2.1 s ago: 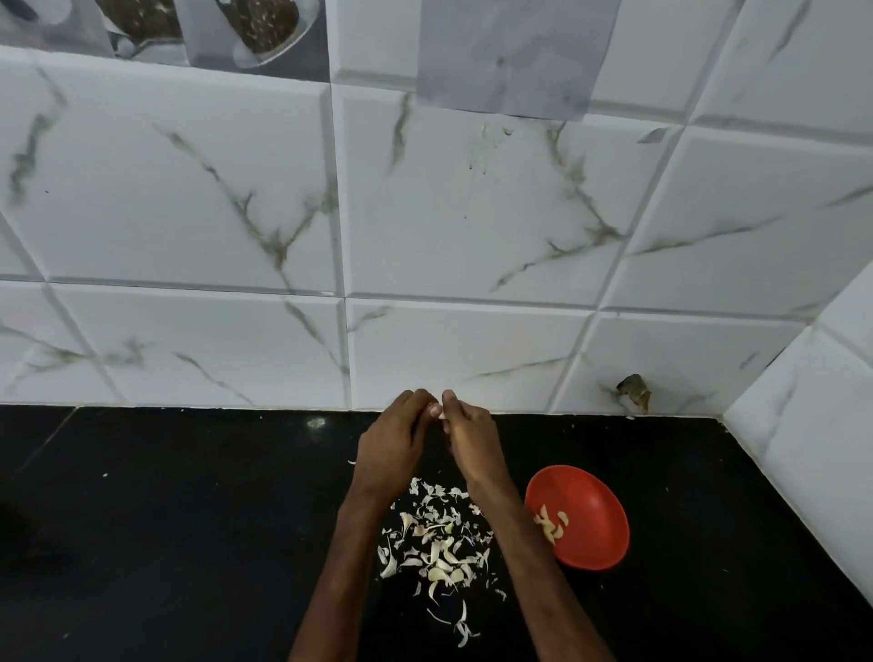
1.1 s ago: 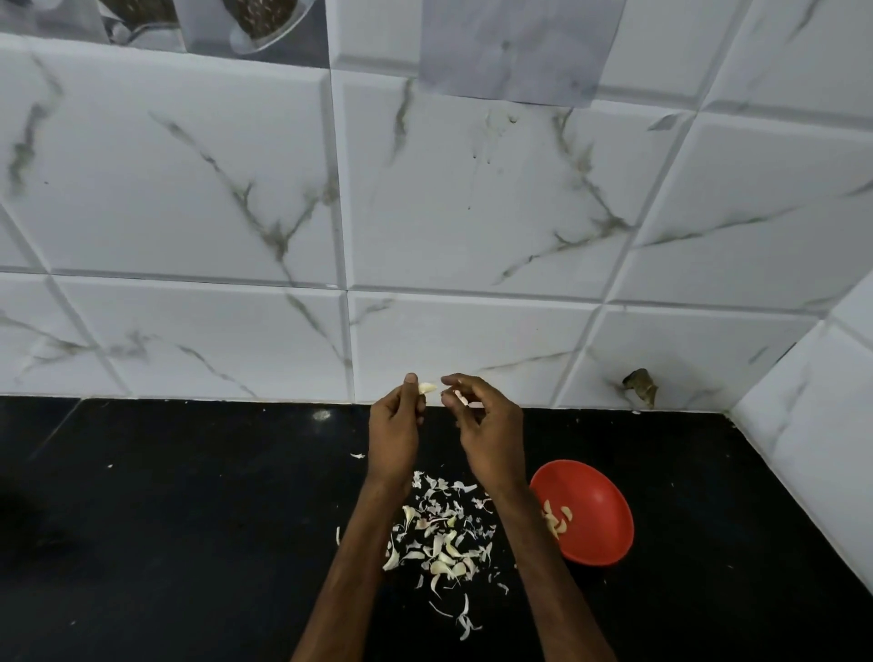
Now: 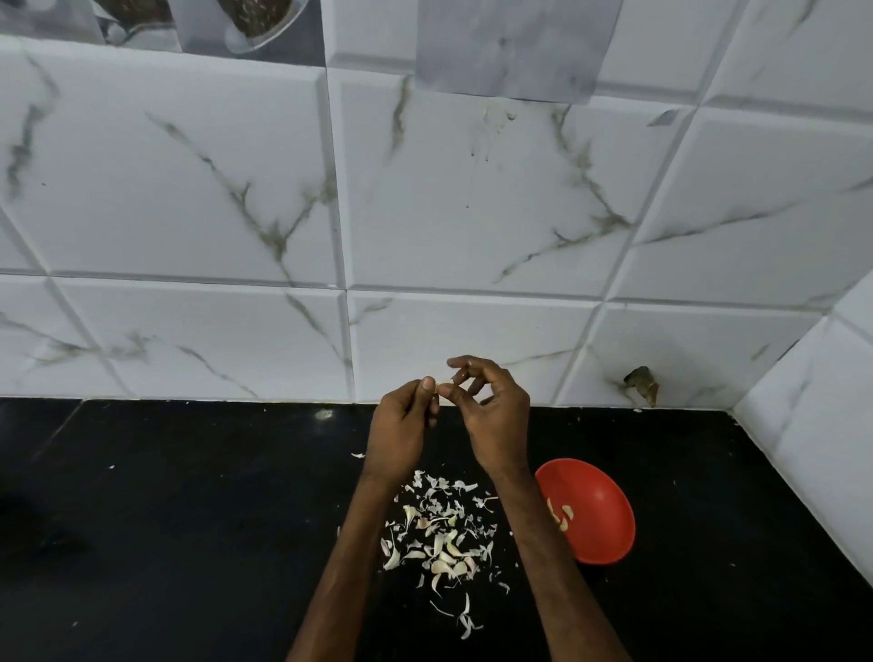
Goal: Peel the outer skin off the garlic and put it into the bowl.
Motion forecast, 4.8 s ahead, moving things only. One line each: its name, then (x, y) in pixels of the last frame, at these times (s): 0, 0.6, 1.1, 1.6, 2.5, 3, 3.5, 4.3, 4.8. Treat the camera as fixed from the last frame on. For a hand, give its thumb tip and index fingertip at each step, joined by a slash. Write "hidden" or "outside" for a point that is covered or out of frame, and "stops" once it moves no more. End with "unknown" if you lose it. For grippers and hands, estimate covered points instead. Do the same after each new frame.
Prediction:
garlic clove: (436, 392) (447, 379) (455, 368) (457, 369) (468, 382) (464, 389) (442, 389) (456, 392) (458, 392)
left hand: (429, 376)/(437, 412) (436, 377)/(453, 406) (441, 372)/(461, 400) (442, 372)/(457, 405) (443, 383)/(451, 403) (441, 403)/(442, 399) (438, 392)/(440, 383) (452, 402)/(457, 382) (456, 399)/(450, 376)
right hand: (437, 383)/(448, 367) (458, 381)/(458, 371) (466, 372)/(468, 371) (475, 364)/(464, 352) (469, 378)/(457, 381) (471, 383)/(471, 383) (465, 382)/(465, 376) (468, 388)/(472, 376) (462, 389)/(477, 377)

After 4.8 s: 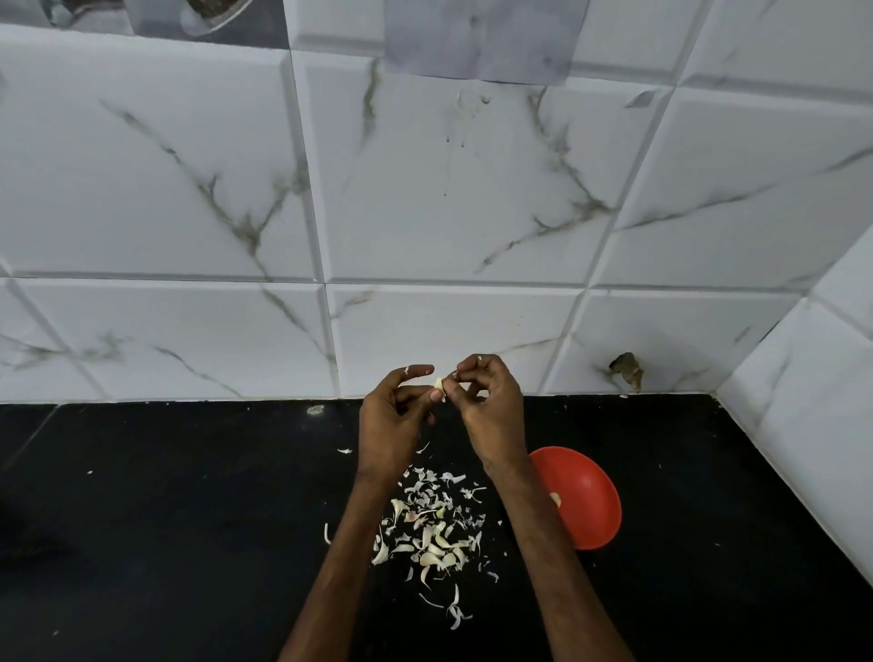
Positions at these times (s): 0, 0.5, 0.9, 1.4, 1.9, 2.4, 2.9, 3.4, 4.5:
garlic clove: (439, 385) (438, 381) (438, 381) (491, 440) (562, 484) hidden hidden hidden hidden
garlic clove: hidden hidden hidden hidden hidden hidden hidden (447, 523) (453, 496)
left hand: (438, 392)/(431, 368) (436, 391)/(433, 378) (437, 389)/(433, 374) (482, 450)/(496, 431) (484, 456)/(495, 449) (436, 546)/(431, 514) (424, 561)/(428, 533) (447, 519)/(447, 528) (454, 501)/(457, 504)
right hand: (443, 381)/(458, 369) (455, 379)/(459, 367) (464, 391)/(463, 387) (505, 430)/(473, 430) (587, 462)/(551, 453) (530, 468)/(517, 460) (444, 545)/(444, 535) (446, 528)/(449, 526) (453, 495)/(452, 498)

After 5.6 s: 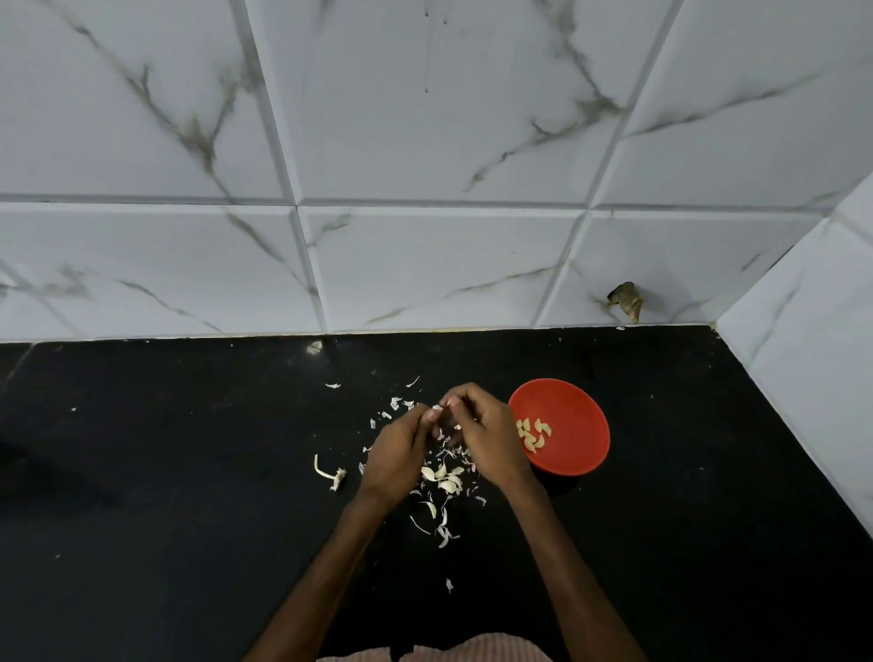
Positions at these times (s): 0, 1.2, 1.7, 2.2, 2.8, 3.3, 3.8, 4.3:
garlic clove: (438, 408) (417, 404) (424, 397) (427, 395) (430, 394) (426, 380) (436, 370) (434, 371)
left hand: (431, 409)/(434, 438) (414, 400)/(412, 419) (421, 378)/(417, 418) (425, 384)/(426, 419) (423, 368)/(427, 413) (421, 368)/(434, 406) (433, 380)/(445, 391) (430, 378)/(430, 385)
right hand: (452, 397)/(443, 404) (434, 403)/(419, 390) (431, 390)/(436, 369) (453, 393)/(428, 382) (435, 379)/(443, 352) (438, 374)/(437, 359) (442, 367)/(450, 346) (444, 370)/(440, 351)

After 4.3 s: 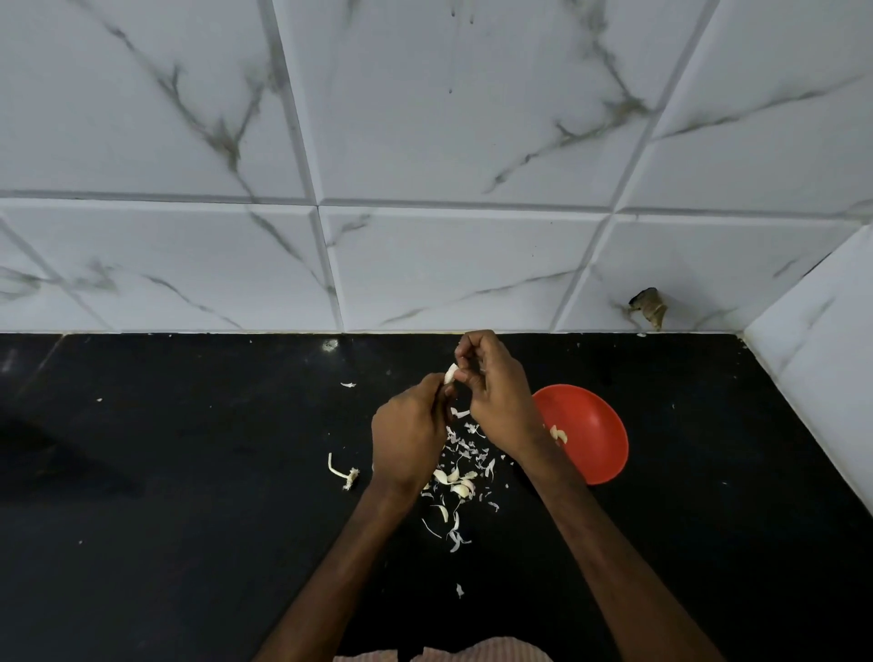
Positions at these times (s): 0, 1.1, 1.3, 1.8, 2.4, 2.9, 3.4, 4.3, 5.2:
garlic clove: (450, 374) (447, 380) (444, 386) (441, 398) (439, 398) (438, 397) (434, 395) (445, 391) (436, 390)
left hand: (447, 381)/(446, 388) (447, 382)/(452, 411) (443, 390)/(447, 410) (432, 397)/(436, 418) (431, 400)/(429, 407) (429, 393)/(422, 412) (422, 396)/(427, 415) (430, 404)/(434, 390) (427, 385)/(438, 392)
right hand: (460, 373)/(457, 355) (451, 371)/(451, 377) (448, 378)/(451, 387) (436, 377)/(451, 410) (435, 388)/(448, 433) (448, 385)/(438, 384) (440, 389)/(436, 393) (449, 384)/(440, 400) (454, 375)/(448, 392)

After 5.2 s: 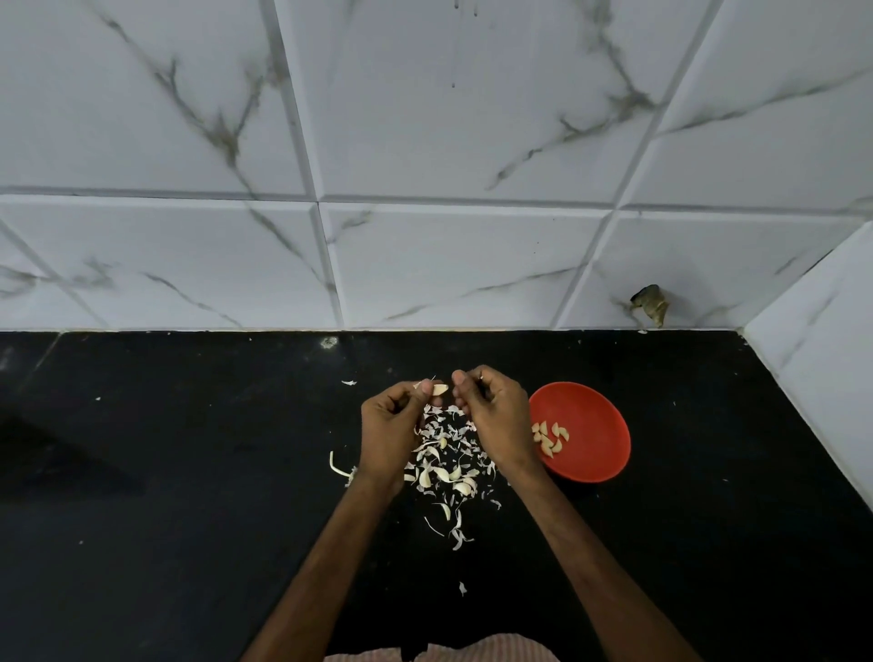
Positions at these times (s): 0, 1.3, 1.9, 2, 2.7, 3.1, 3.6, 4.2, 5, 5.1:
garlic clove: (439, 389) (440, 385) (438, 383) (439, 383) (446, 382) (450, 379) (451, 382) (454, 378) (448, 381) (446, 383)
left hand: (430, 384)/(441, 391) (440, 395)/(440, 379) (441, 392)/(435, 386) (440, 393)/(436, 389) (439, 391)/(435, 389) (422, 392)/(417, 370) (440, 384)/(434, 388) (424, 399)/(416, 412) (441, 384)/(444, 388) (441, 387)/(442, 393)
right hand: (457, 374)/(452, 390) (453, 385)/(446, 388) (446, 389)/(433, 365) (446, 390)/(432, 368) (445, 388)/(444, 374) (453, 388)/(455, 373) (451, 388)/(452, 377) (459, 384)/(459, 372) (455, 382)/(464, 385) (454, 383)/(462, 387)

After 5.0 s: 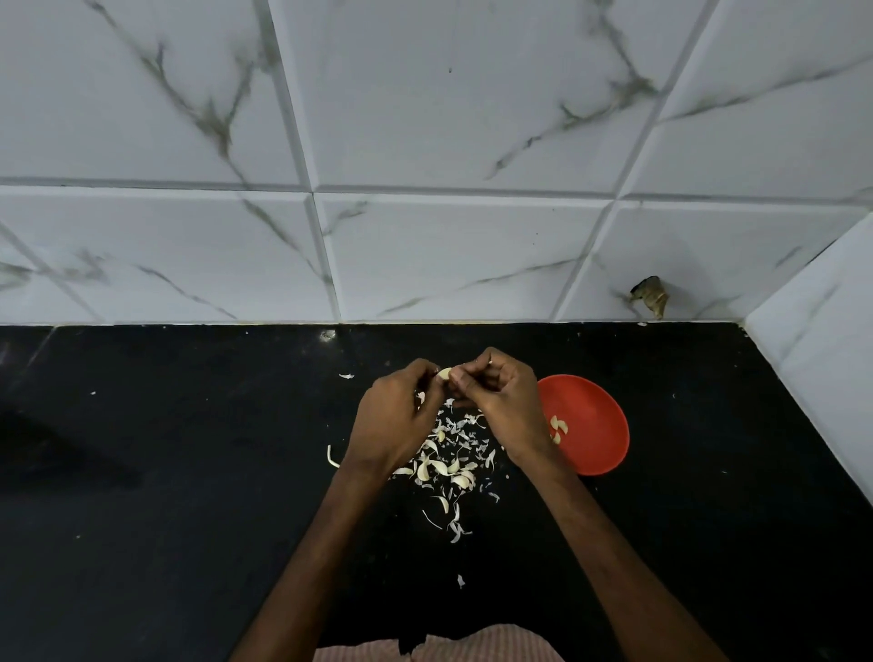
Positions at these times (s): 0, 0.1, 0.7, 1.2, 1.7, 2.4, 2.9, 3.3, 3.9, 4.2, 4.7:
garlic clove: (445, 374) (443, 377) (446, 381) (446, 384) (448, 380) (454, 387) (463, 387) (464, 390) (462, 401) (465, 400) (464, 391)
left hand: (438, 378)/(442, 381) (438, 380)/(439, 387) (437, 387)/(437, 407) (437, 391)/(437, 414) (438, 384)/(451, 404) (443, 385)/(450, 393) (404, 446)/(411, 463) (457, 395)/(461, 377) (455, 389)/(456, 387) (447, 395)/(447, 366) (465, 392)/(460, 387)
right hand: (453, 375)/(461, 379) (451, 377)/(460, 380) (451, 373)/(451, 375) (450, 378)/(453, 381) (452, 373)/(448, 373) (457, 378)/(452, 379) (464, 381)/(459, 379) (467, 385)/(461, 383) (466, 398)/(461, 395) (472, 401)/(465, 393) (473, 394)/(470, 393)

